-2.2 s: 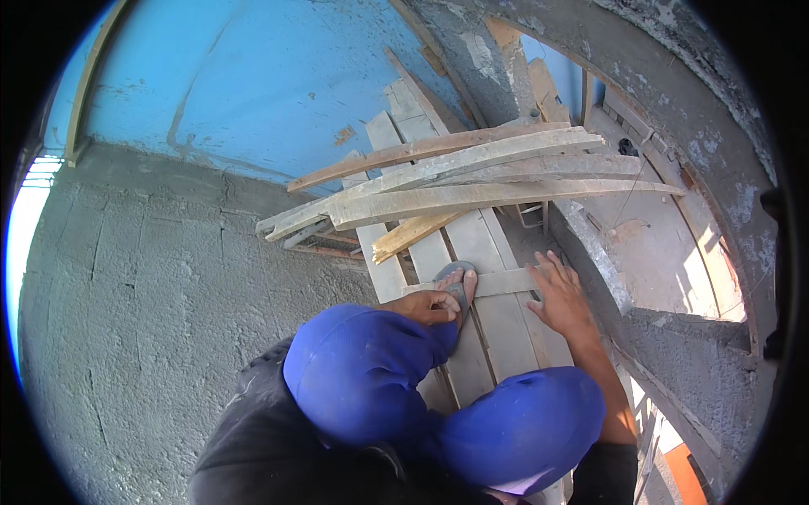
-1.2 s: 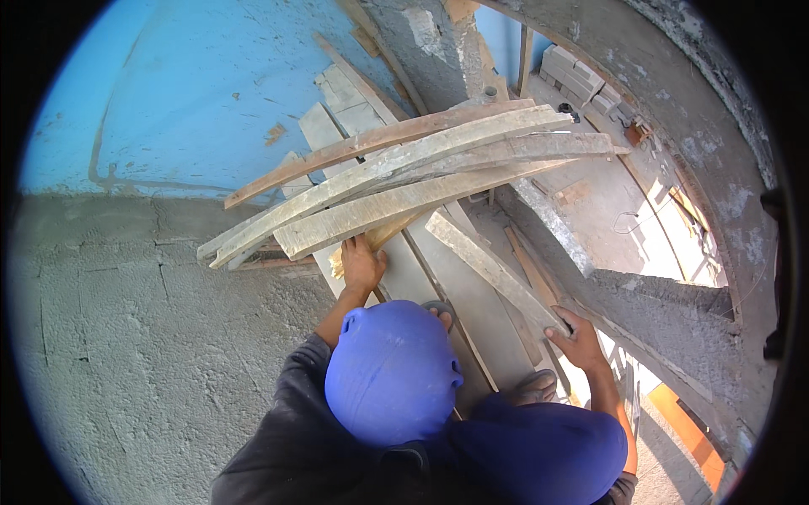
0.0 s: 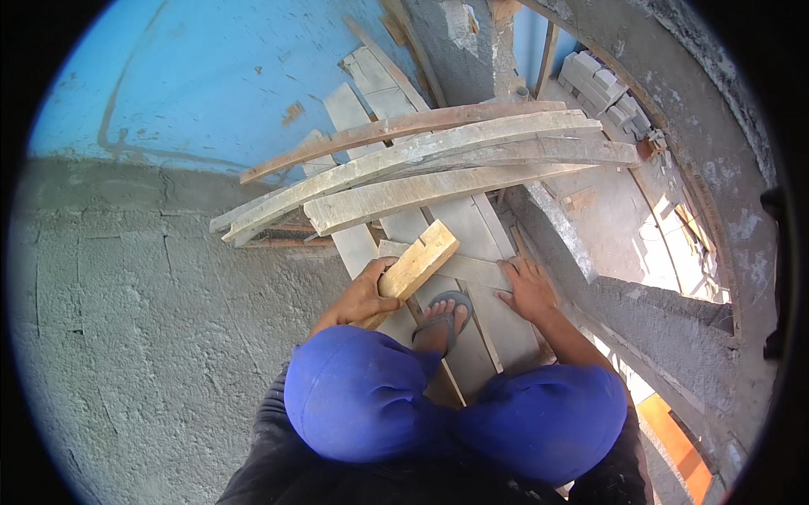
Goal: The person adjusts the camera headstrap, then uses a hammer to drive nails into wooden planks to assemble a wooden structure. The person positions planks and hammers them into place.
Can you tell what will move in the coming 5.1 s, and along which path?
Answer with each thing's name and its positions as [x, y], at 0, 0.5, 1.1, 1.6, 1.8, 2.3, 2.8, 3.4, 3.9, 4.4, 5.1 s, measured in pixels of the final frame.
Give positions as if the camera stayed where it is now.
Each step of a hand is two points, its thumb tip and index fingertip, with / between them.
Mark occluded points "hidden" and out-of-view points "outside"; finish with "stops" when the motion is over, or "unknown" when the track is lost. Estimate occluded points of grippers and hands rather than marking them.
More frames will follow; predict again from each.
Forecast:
short yellow wooden plank with a broken end: [407, 271] [469, 265] [548, 279] [527, 272] [519, 263] [506, 227] [473, 219] [468, 231] [468, 221] [472, 219] [473, 226]
claw hammer with a wooden handle: hidden hidden hidden hidden hidden outside [650, 453] [556, 253] [530, 244] [554, 252] [550, 249]
left hand: [402, 304]/[398, 262] [455, 261]/[467, 263] [532, 275]/[544, 258] [515, 266]/[527, 254] [510, 258]/[519, 245] [483, 247]/[493, 209] [469, 237]/[485, 205] [479, 245]/[471, 225] [475, 233]/[464, 220] [477, 231]/[466, 215] [481, 244]/[480, 212]
right hand: [500, 294]/[503, 263] [581, 323]/[589, 315] [554, 466]/[556, 464] [517, 501]/[505, 500] [538, 496]/[532, 487] outside [623, 474]/[628, 472] [544, 275]/[558, 283] [527, 263]/[537, 269] [536, 267]/[542, 273] [538, 260]/[544, 266]

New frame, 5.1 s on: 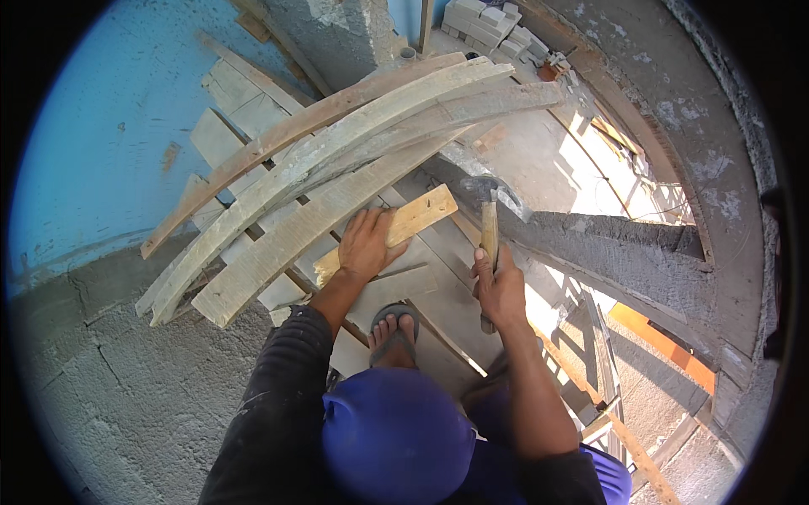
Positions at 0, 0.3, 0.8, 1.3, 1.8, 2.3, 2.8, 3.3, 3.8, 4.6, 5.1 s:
short grey wooden plank: [377, 293] [377, 293] [377, 293] [377, 293] [377, 293] [377, 293] [377, 293] [377, 293] [377, 286] [388, 279] [412, 261]
short yellow wooden plank with a broken end: [389, 230] [392, 230] [394, 233] [394, 232] [394, 227] [391, 234] [348, 274] [337, 297] [309, 319] [348, 274] [384, 290]
claw hammer with a wooden handle: [489, 240] [517, 148] [499, 156] [468, 231] [469, 228] [518, 319] [453, 316] [460, 319] stops
left hand: [405, 241]/[392, 207] [412, 239]/[396, 207] [416, 240]/[400, 207] [416, 242]/[401, 206] [412, 238]/[398, 202] [388, 220]/[389, 219] [359, 263]/[362, 247] [347, 301]/[337, 280] [312, 316]/[309, 303] [354, 271]/[343, 253] [383, 273]/[378, 267]
right hand: [476, 248]/[484, 250] [495, 194]/[510, 177] [482, 200]/[501, 184] [477, 253]/[490, 237] [479, 249]/[491, 239] [527, 331]/[526, 312] [470, 327]/[466, 311] [459, 299]/[454, 273] [448, 283]/[436, 248] [442, 265]/[444, 228] [415, 296]/[409, 268]

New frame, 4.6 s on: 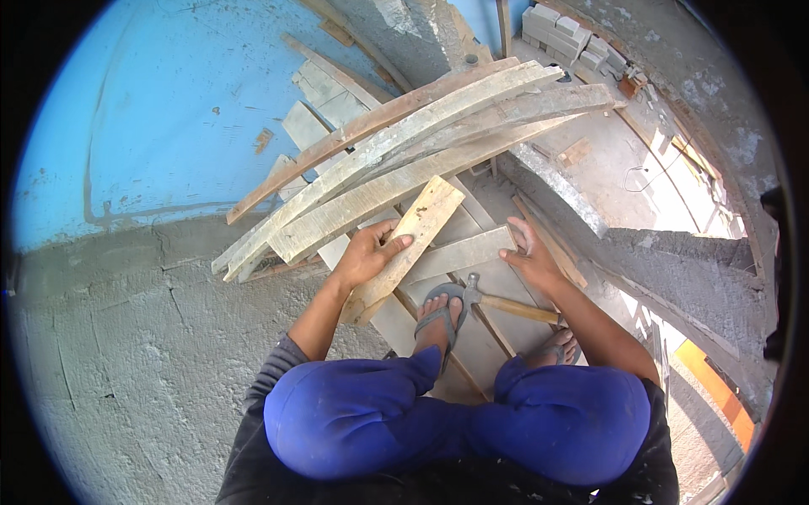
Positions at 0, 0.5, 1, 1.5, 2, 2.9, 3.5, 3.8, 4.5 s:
short grey wooden plank: [445, 259] [467, 243] [407, 266] [409, 274] [417, 260] [416, 268] [416, 269] [412, 263] [372, 266]
short yellow wooden plank with a broken end: [407, 246] [437, 265] [516, 285] [494, 258] [494, 258] [479, 257] [483, 248] [516, 245] [476, 238]
left hand: [411, 243]/[406, 229] [437, 248]/[436, 245] [440, 267]/[431, 233] [440, 262]/[425, 234] [440, 220]/[436, 217] [441, 226]/[437, 225] [439, 250]/[427, 230] [434, 255]/[421, 229] [384, 271]/[364, 250]
right hand: [496, 252]/[503, 220] [464, 274]/[466, 251] [520, 297]/[532, 270] [499, 286]/[504, 241] [494, 284]/[498, 244] [462, 262]/[464, 219] [465, 253]/[469, 211] [489, 241]/[495, 199] [437, 246]/[430, 203]

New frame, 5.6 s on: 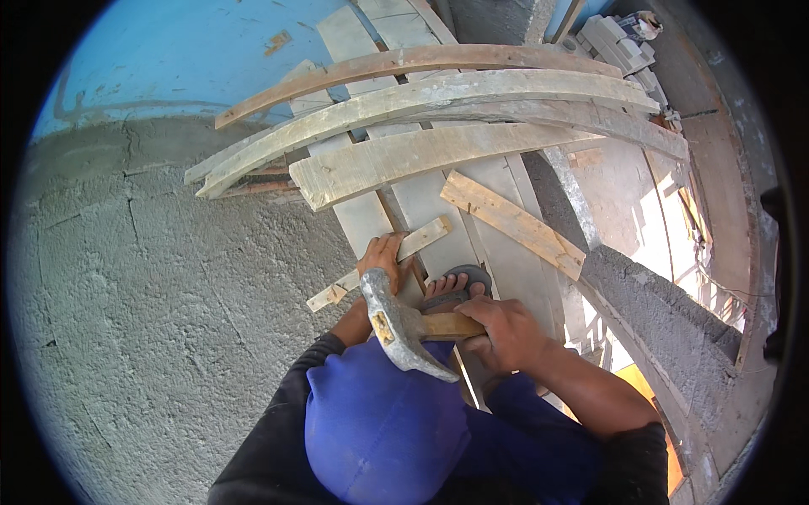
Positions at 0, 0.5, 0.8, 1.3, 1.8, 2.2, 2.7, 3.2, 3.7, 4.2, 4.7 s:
short grey wooden plank: [379, 264] [379, 262] [376, 265] [380, 262] [378, 261] [379, 261] [425, 232] [457, 209] stops
short yellow wooden plank with a broken end: [514, 223] [514, 223] [514, 223] [514, 223] [514, 223] [513, 223] [539, 249] [524, 250] [520, 245] [523, 246] [526, 248]
claw hammer with a wooden handle: [449, 326] [462, 262] [464, 263] [513, 302] [518, 302] [527, 314] stops
left hand: [410, 259]/[403, 233] [408, 258]/[402, 235] [411, 257]/[405, 231] [411, 258]/[406, 233] [408, 257]/[402, 232] [408, 256]/[402, 232] [448, 231]/[439, 201] [467, 210]/[462, 180] [463, 216]/[454, 191] [471, 214]/[455, 188] [470, 217]/[460, 188]
right hand: [466, 326]/[468, 298] [467, 286]/[475, 268] [477, 286]/[485, 271] [519, 323]/[530, 311] [521, 312]/[532, 301] [520, 252]/[532, 216] [537, 282]/[557, 250] [514, 273]/[533, 241] [518, 273]/[536, 242] stops

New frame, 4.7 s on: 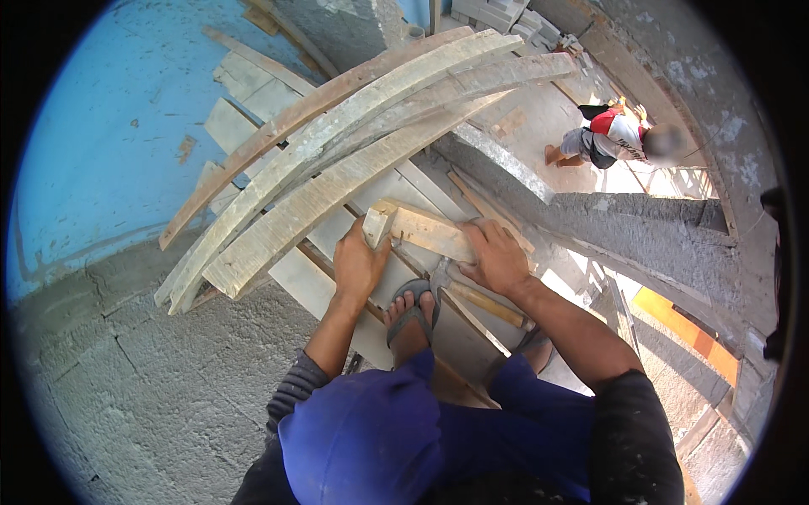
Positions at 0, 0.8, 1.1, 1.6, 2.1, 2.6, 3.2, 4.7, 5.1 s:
short grey wooden plank: [372, 240] [318, 273] [331, 265] [348, 298] [347, 279] [344, 245] [382, 217] [370, 243] [366, 245]
short yellow wooden plank with a broken end: [453, 241] [417, 221] [428, 214] [450, 218] [435, 176] [418, 162] [435, 161] [435, 241] [451, 250]
left hand: [389, 239]/[371, 217] [359, 268]/[301, 224] [363, 254]/[317, 212] [379, 284]/[349, 244] [378, 258]/[346, 207] [305, 165]/[325, 147] [353, 120]/[357, 116] [391, 243]/[363, 212] [387, 245]/[366, 215]
right hand: [463, 267]/[461, 225] [474, 239]/[455, 197] [485, 235]/[468, 190] [475, 242]/[459, 197] [445, 226]/[466, 176] [431, 214]/[459, 163] [455, 207]/[465, 156] [452, 263]/[449, 232] [440, 263]/[450, 231]

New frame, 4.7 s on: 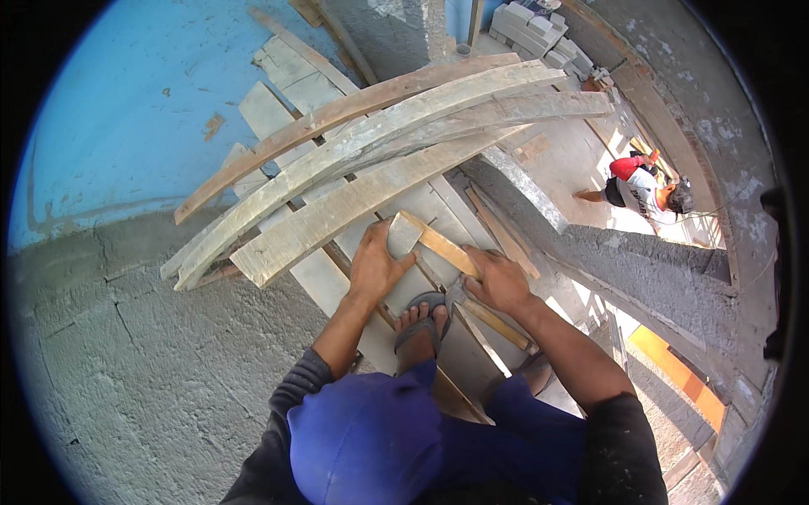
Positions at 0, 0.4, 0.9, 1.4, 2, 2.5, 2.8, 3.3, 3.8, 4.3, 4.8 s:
short grey wooden plank: [394, 250] [390, 251] [392, 249] [402, 250] [404, 249] [385, 283] [390, 274] [414, 281] stops
short yellow wooden plank with a broken end: [458, 258] [471, 268] [462, 251] [464, 258] [462, 255] [482, 270] stops
left hand: [413, 253]/[390, 219] [410, 255]/[392, 222] [411, 250]/[391, 214] [420, 248]/[401, 211] [422, 248]/[401, 215] [415, 245]/[396, 214] [405, 229]/[382, 210] [454, 230]/[444, 187] [549, 177]/[552, 145] [579, 271]/[590, 244] [562, 265]/[574, 234]
right hand: [469, 281]/[469, 250] [458, 279]/[470, 249] [469, 272]/[472, 239] [467, 281]/[469, 245] [466, 281]/[467, 246] [597, 351]/[605, 329] [594, 384]/[601, 373] [561, 364]/[564, 355] [563, 384]/[560, 375] [554, 469]/[551, 469] [553, 457]/[549, 459]

